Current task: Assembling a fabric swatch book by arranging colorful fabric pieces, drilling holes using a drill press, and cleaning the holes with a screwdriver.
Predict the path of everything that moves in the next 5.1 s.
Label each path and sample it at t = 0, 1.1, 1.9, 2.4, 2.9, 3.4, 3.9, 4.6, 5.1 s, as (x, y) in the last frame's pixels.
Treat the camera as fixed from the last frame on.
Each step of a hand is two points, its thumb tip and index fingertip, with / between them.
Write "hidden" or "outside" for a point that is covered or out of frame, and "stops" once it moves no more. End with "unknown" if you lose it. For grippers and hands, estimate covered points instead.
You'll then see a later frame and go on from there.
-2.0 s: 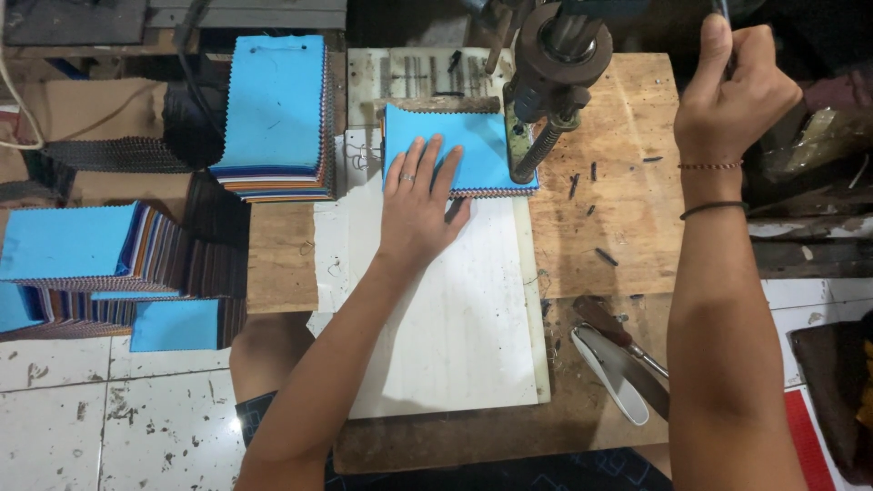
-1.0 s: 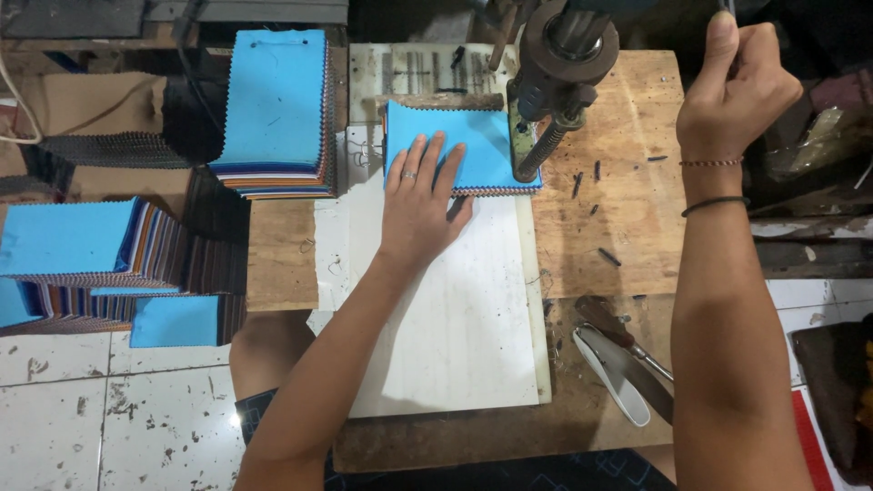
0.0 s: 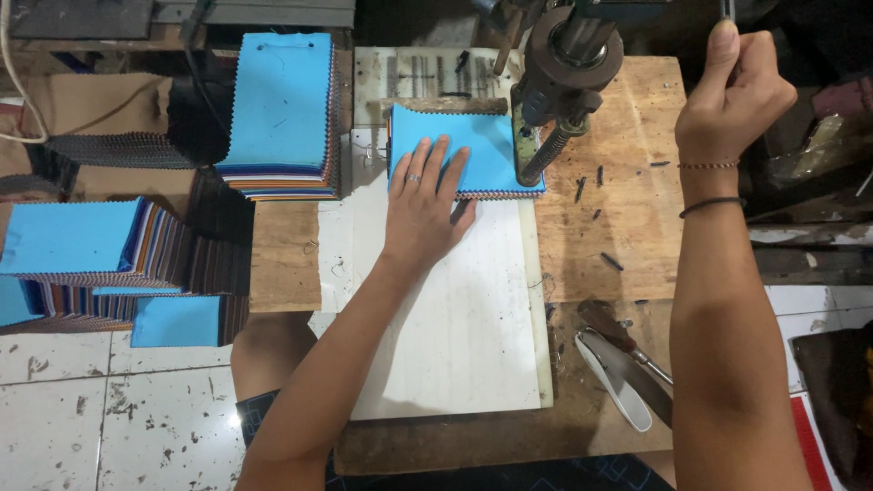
metal drill press lever: (728, 11) (727, 16) (726, 32) stops

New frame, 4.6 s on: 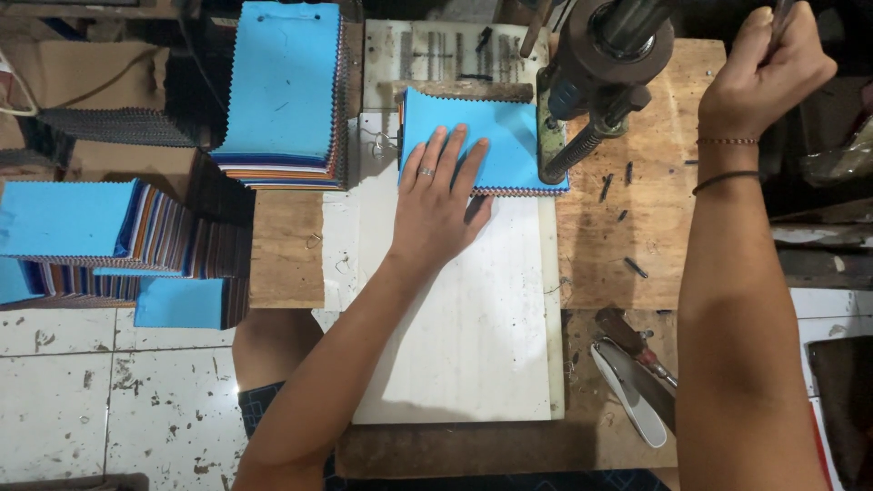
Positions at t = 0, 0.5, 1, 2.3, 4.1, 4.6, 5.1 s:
blue-topped fabric swatch stack: (483, 143) (483, 142) (483, 144) (480, 148) (480, 154) (479, 159) (474, 234)
brown-handled screwdriver: (644, 355) (644, 355) (644, 355) (644, 355) (644, 355) (644, 355) (587, 303)
metal drill press lever: (783, 15) (782, 12) (779, 14) (767, 26) hidden hidden hidden
left hand: (493, 193)/(485, 142) (492, 193)/(484, 141) (492, 195)/(484, 144) (490, 200)/(482, 147) (430, 196)/(454, 163) (441, 195)/(454, 173) (442, 283)/(456, 261)
right hand: (772, 7)/(768, 66) outside/(768, 68) outside/(760, 67) outside unknown

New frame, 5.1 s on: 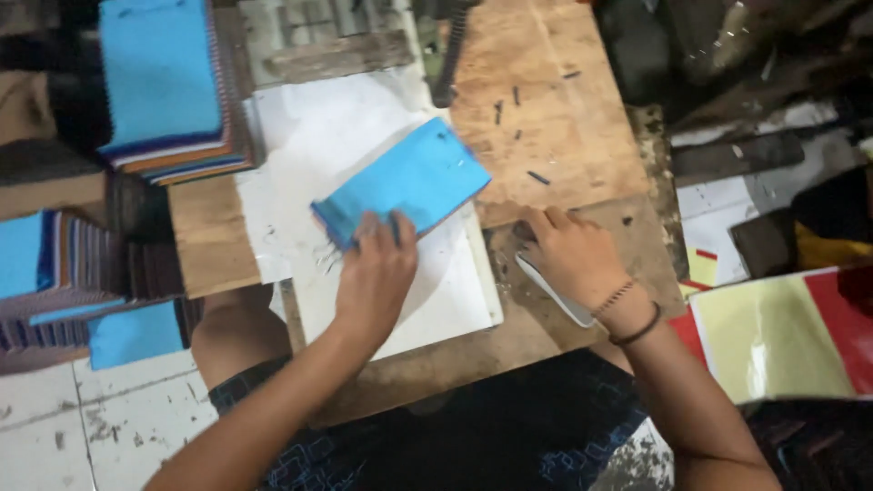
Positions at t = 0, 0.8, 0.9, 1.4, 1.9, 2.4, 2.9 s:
blue-topped fabric swatch stack: (404, 184) (427, 242) (428, 245) (430, 248) (435, 255) (427, 253) (425, 253)
brown-handled screwdriver: (532, 235) (541, 181) (533, 181) (532, 222) (497, 256) (554, 296) (514, 261)
left hand: (385, 237)/(393, 213) (468, 189)/(422, 184) (468, 195)/(422, 186) (456, 194)/(443, 170) (458, 213)/(445, 166) (446, 205)/(431, 164) (442, 204)/(426, 160)
right hand: (531, 250)/(525, 215) (592, 180)/(625, 139) (590, 186)/(624, 143) (575, 267)/(612, 229) (507, 324)/(518, 301) (631, 347)/(600, 298) (490, 178)/(495, 148)

